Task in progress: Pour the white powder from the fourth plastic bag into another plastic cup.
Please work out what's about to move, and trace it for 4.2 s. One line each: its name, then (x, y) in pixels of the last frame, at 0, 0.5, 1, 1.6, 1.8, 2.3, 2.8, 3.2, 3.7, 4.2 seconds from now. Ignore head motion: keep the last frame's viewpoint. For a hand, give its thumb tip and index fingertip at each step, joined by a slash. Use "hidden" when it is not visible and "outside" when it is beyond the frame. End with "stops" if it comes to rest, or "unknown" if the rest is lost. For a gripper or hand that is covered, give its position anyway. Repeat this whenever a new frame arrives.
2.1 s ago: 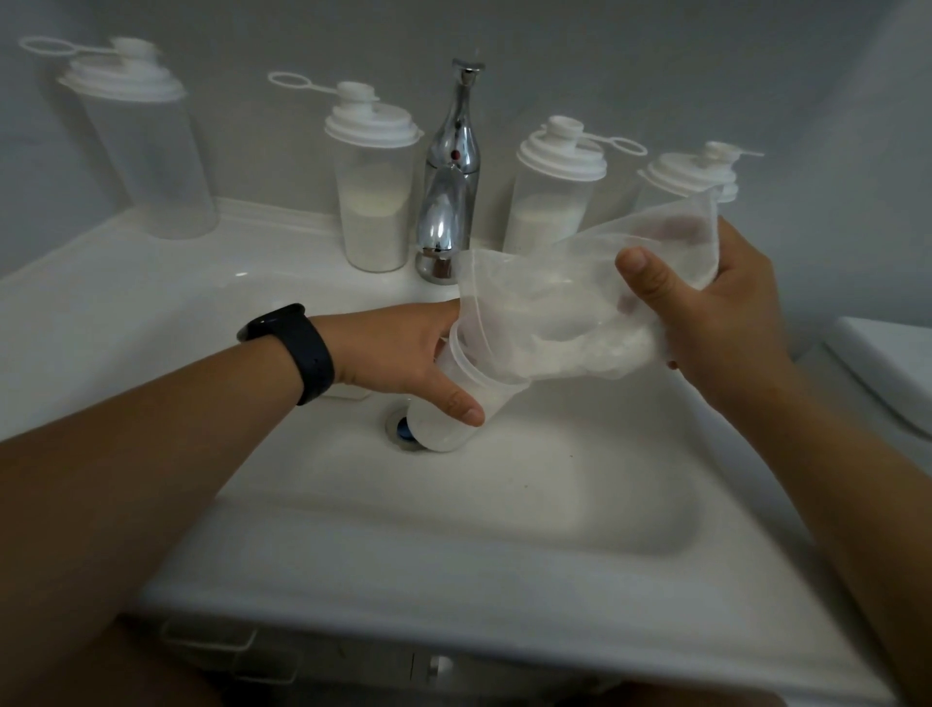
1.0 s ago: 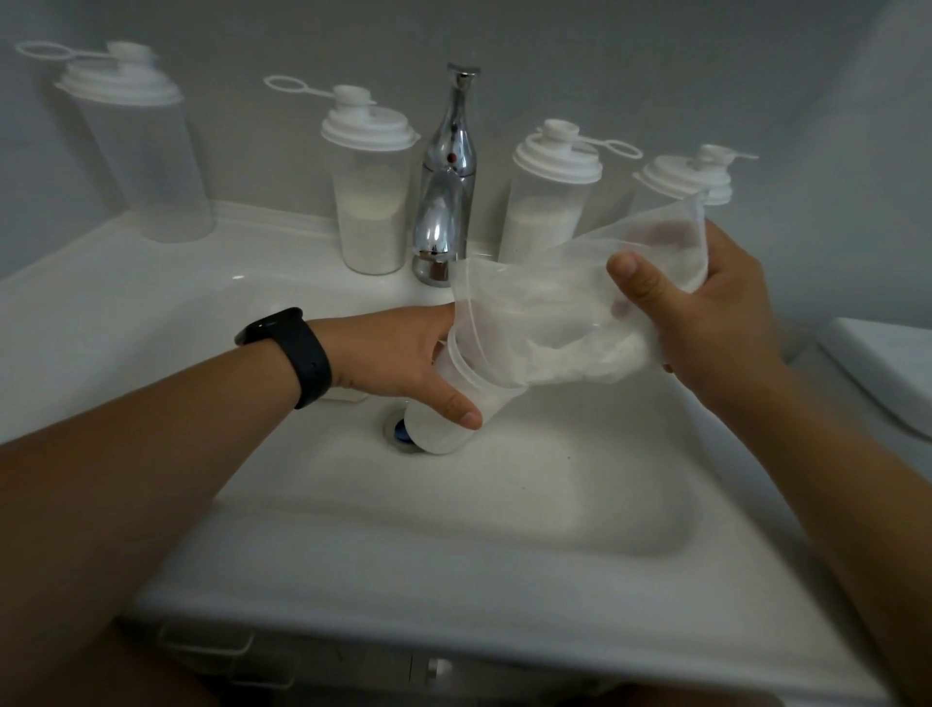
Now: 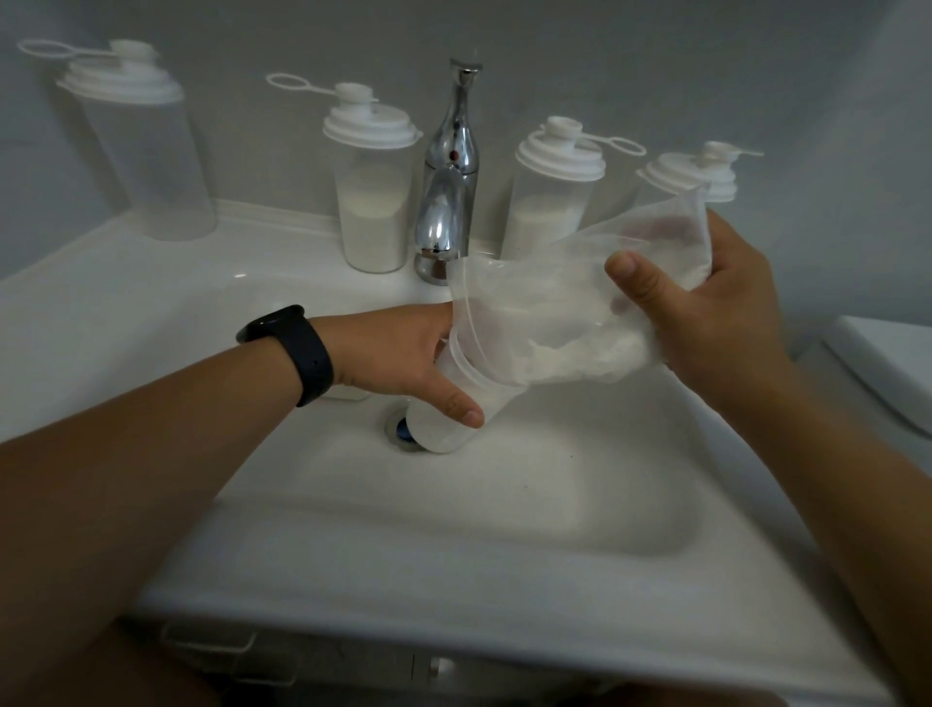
clear plastic bag of white powder: (578, 299) (580, 298) (594, 289) (584, 297) (582, 299) stops
right hand: (614, 243)/(632, 224) (618, 241)/(638, 222) (643, 222)/(654, 220) (632, 231)/(634, 235) (634, 235)/(633, 238) (625, 232)/(628, 236) (629, 231)/(628, 235) (633, 228)/(634, 230) (633, 232)/(630, 233) (632, 224)/(629, 229)

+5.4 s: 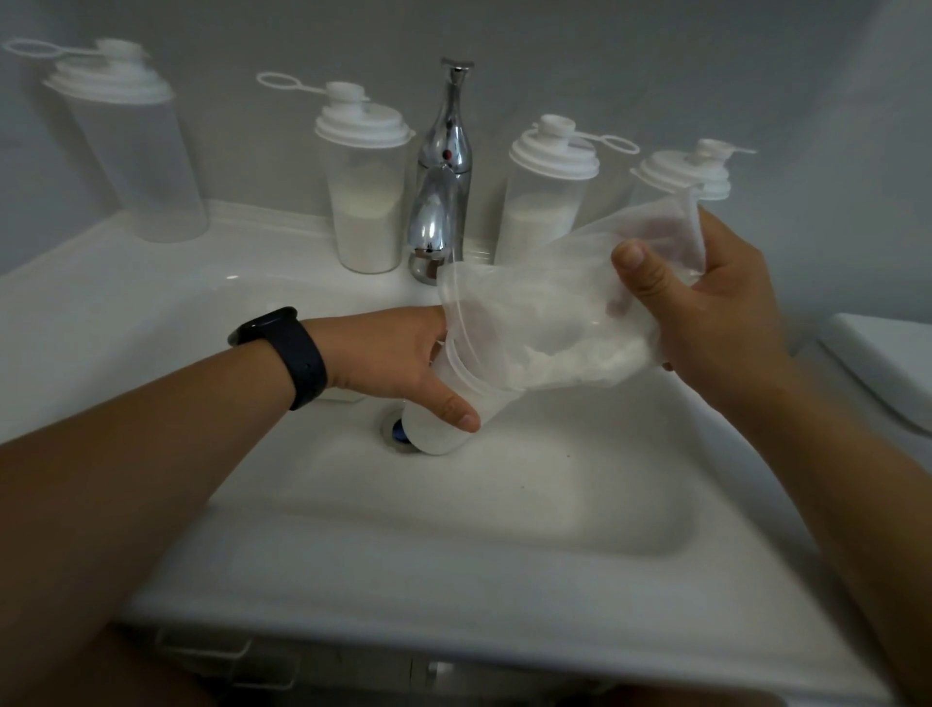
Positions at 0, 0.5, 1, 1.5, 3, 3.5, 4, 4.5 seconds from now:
open clear plastic cup: (457, 392) (458, 391) (460, 391) (472, 401) (469, 410) stops
left hand: (473, 428)/(502, 349) (476, 429)/(503, 346) (476, 426)/(506, 343) (487, 424)/(514, 341) (475, 325)/(480, 326) (475, 301)/(465, 319) (476, 307)/(458, 331) (470, 305)/(492, 305)
right hand: (624, 231)/(627, 230) (629, 225)/(628, 223) (627, 225)/(634, 225) (641, 222)/(645, 222) (636, 258)/(614, 278) (622, 266)/(627, 266) (631, 249)/(633, 263) (641, 236)/(647, 253)

